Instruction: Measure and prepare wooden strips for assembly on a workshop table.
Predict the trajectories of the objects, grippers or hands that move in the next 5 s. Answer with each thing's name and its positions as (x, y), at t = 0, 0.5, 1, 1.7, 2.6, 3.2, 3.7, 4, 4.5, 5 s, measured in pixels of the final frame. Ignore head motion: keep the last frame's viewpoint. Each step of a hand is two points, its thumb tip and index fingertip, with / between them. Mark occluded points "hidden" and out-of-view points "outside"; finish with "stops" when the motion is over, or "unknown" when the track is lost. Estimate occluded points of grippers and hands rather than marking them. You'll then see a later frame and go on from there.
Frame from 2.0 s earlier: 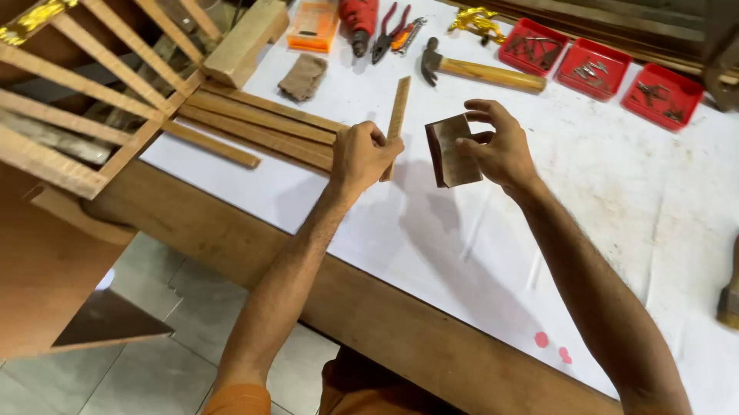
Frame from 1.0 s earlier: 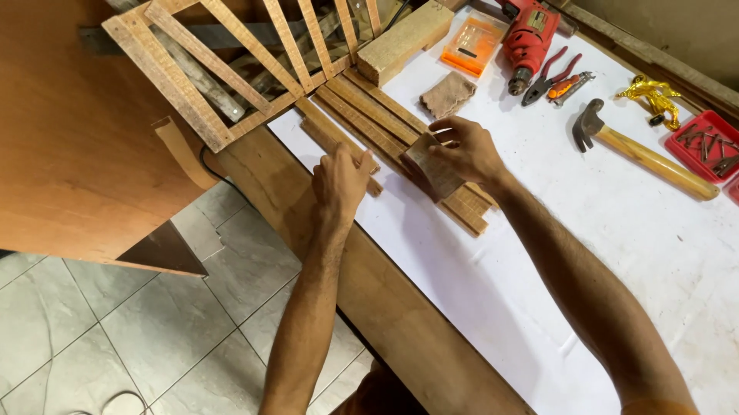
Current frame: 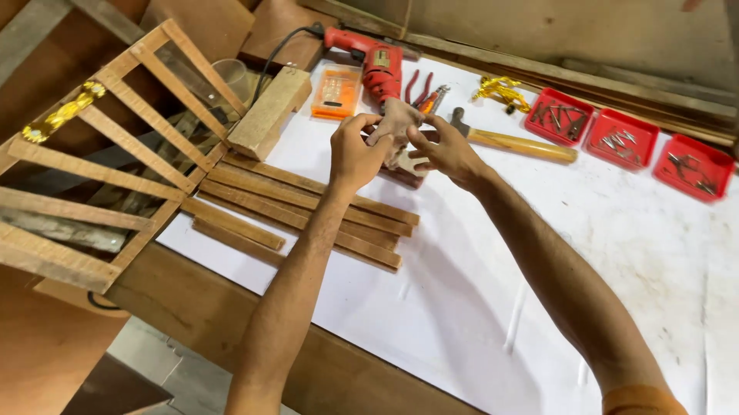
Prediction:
brown cloth rag: (397, 129) (698, 289) outside (501, 196) outside (650, 233) (495, 170) (627, 193) outside (596, 185)
left hand: (387, 138)/(380, 121) (656, 292)/(660, 247) outside (476, 218)/(479, 196) outside (620, 262)/(635, 236) (480, 195)/(484, 170) (614, 232)/(624, 192) (705, 270)/(736, 240) (567, 227)/(577, 200)
right hand: (410, 130)/(413, 122) (671, 277)/(678, 252) outside (487, 197)/(483, 185) outside (639, 241)/(632, 231) (484, 167)/(482, 165) (615, 199)/(610, 199) (736, 231)/(735, 228) (573, 197)/(578, 180)

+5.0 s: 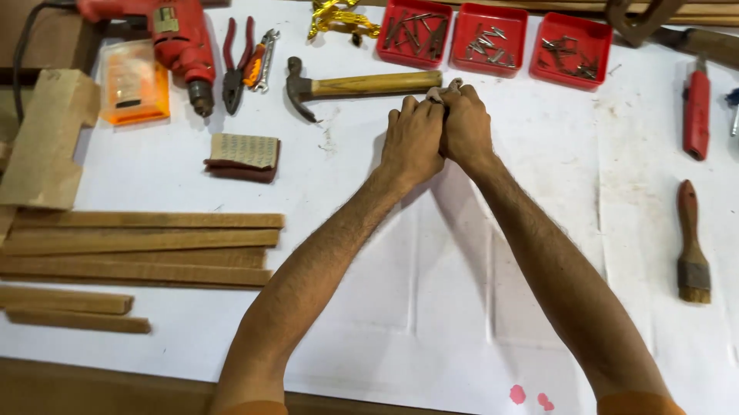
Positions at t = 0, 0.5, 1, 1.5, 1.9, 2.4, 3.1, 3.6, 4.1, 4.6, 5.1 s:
brown cloth rag: (445, 99) (308, 132) (505, 159) (487, 191) (324, 175) (308, 136) (327, 149) (337, 138) stops
long wooden strip: hidden hidden hidden hidden hidden hidden hidden hidden (207, 248) (122, 272) (105, 271)
left hand: (436, 153)/(437, 120) (313, 182)/(302, 143) (502, 210)/(497, 156) (466, 235)/(486, 195) (330, 226)/(327, 186) (316, 184)/(302, 145) (316, 165)/(317, 137) (228, 212)/(230, 198) (195, 266)/(184, 244) (217, 286)/(211, 269) (208, 280)/(202, 267)
right hand: (436, 117)/(436, 97) (302, 150)/(301, 140) (497, 162)/(499, 165) (481, 208)/(481, 202) (329, 189)/(325, 169) (310, 144)/(314, 97) (336, 140)/(323, 127) (263, 221)/(251, 209) (252, 235)/(250, 231) (259, 288)/(260, 271) (256, 277)/(240, 257)

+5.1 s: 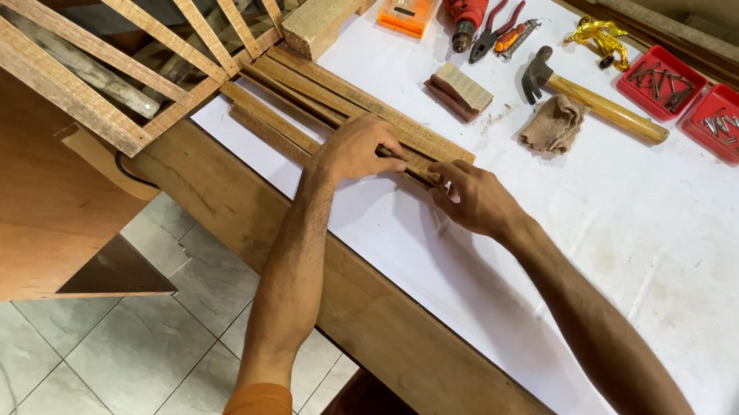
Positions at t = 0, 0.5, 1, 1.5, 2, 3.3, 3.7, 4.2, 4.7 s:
long wooden strip: (341, 121) (354, 130) (352, 130) (436, 154) (624, 210) (637, 222) (638, 220) (610, 226) (610, 226)
left hand: (403, 174)/(400, 162) (397, 173)/(402, 150) (398, 168)/(402, 142) (419, 165)/(417, 148) (616, 218)/(618, 210) (670, 229)/(667, 223) (667, 237)/(670, 216) (580, 181)/(576, 170) (425, 124)/(434, 119)
right hand: (435, 193)/(430, 172) (446, 183)/(448, 186) (435, 199)/(437, 187) (578, 179)/(574, 166) (685, 228)/(687, 214) (732, 247)/(735, 238) (722, 247)/(731, 238) (620, 200)/(620, 191) (448, 176)/(447, 152)

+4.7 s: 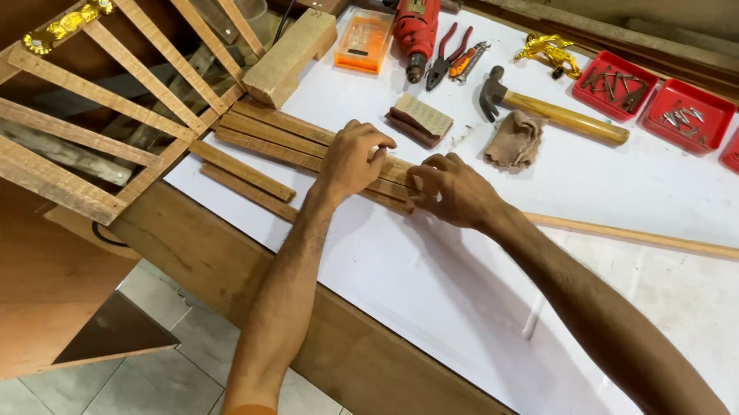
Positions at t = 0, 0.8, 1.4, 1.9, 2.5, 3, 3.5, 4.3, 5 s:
short dark wooden strip: hidden hidden hidden (287, 169) (320, 168) (452, 178) (678, 283) (718, 324) (718, 324)
left hand: (383, 153)/(391, 147) (274, 152)/(278, 149) (264, 168)/(262, 160) (259, 173)/(266, 157) (279, 164)/(287, 150) (442, 186)/(455, 159) (676, 296)/(671, 276) outside outside
right hand: (411, 200)/(408, 176) (310, 195)/(310, 183) (289, 191)/(309, 206) (310, 177)/(318, 188) (342, 162)/(348, 173) (457, 194)/(465, 164) (710, 316)/(717, 294) outside outside

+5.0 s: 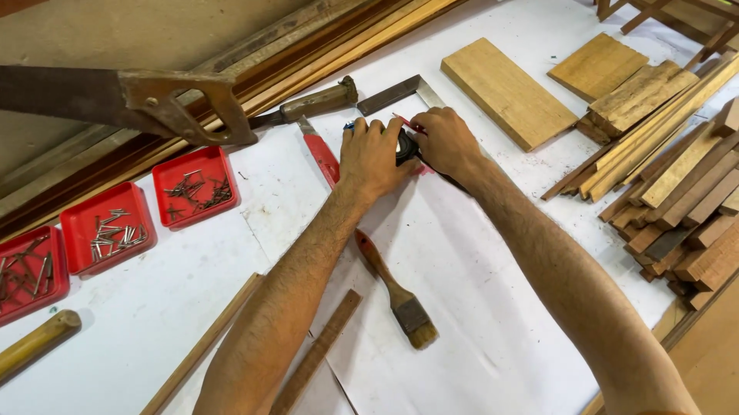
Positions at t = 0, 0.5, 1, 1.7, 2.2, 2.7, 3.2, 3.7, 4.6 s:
black and green tape measure: (402, 146) (402, 158) (384, 195) (197, 298) (176, 333) (211, 321) (199, 344) (215, 338) (218, 329)
red pencil: (411, 124) (421, 140) (409, 177) (239, 247) (225, 288) (223, 281) (263, 229) (277, 233) (281, 232)
left hand: (416, 167)/(396, 124) (416, 180)/(405, 138) (408, 234)/(388, 181) (153, 388)/(161, 310) (167, 397)/(156, 370) (204, 379)/(178, 354) (168, 414)/(166, 389) (191, 393)/(185, 378) (200, 376)/(195, 376)
right hand: (416, 135)/(415, 129) (442, 153)/(435, 144) (416, 210)/(411, 184) (172, 319)/(187, 301) (159, 370)/(179, 363) (194, 353)/(196, 345) (241, 291)/(242, 284) (259, 280)/(260, 271) (266, 281)/(265, 275)

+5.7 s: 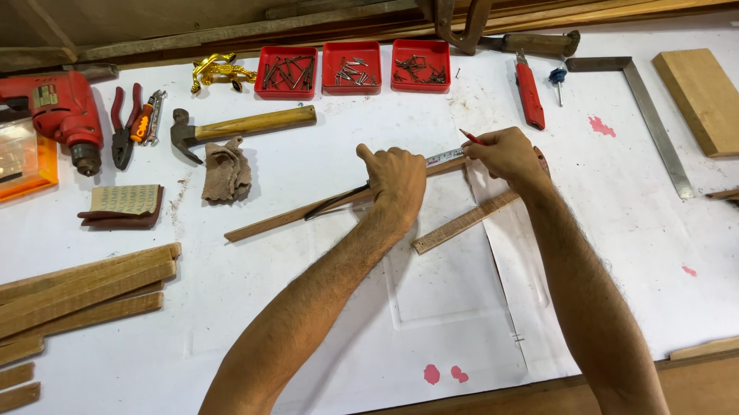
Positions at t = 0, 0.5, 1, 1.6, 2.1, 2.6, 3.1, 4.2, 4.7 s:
long wooden strip: (349, 199) (338, 208) (343, 206) (341, 205) (343, 207) (342, 208) (339, 209) (337, 203) (331, 201)
black and green tape measure: (406, 172) (392, 177) (369, 188) (367, 190) (371, 191) (372, 189) (363, 193) (349, 199) (350, 198)
red pencil: (472, 138) (467, 147) (465, 145) (466, 145) (467, 146) (465, 148) (465, 147) (460, 152) (463, 154)
left hand: (400, 182)/(398, 189) (410, 180)/(401, 178) (381, 202)/(394, 175) (365, 209)/(394, 187) (367, 201)/(396, 182) (371, 202)/(398, 182) (364, 200)/(390, 185) (364, 195)/(361, 203) (356, 199)/(350, 209)
right hand: (467, 149)/(468, 150) (456, 157)/(461, 160) stops

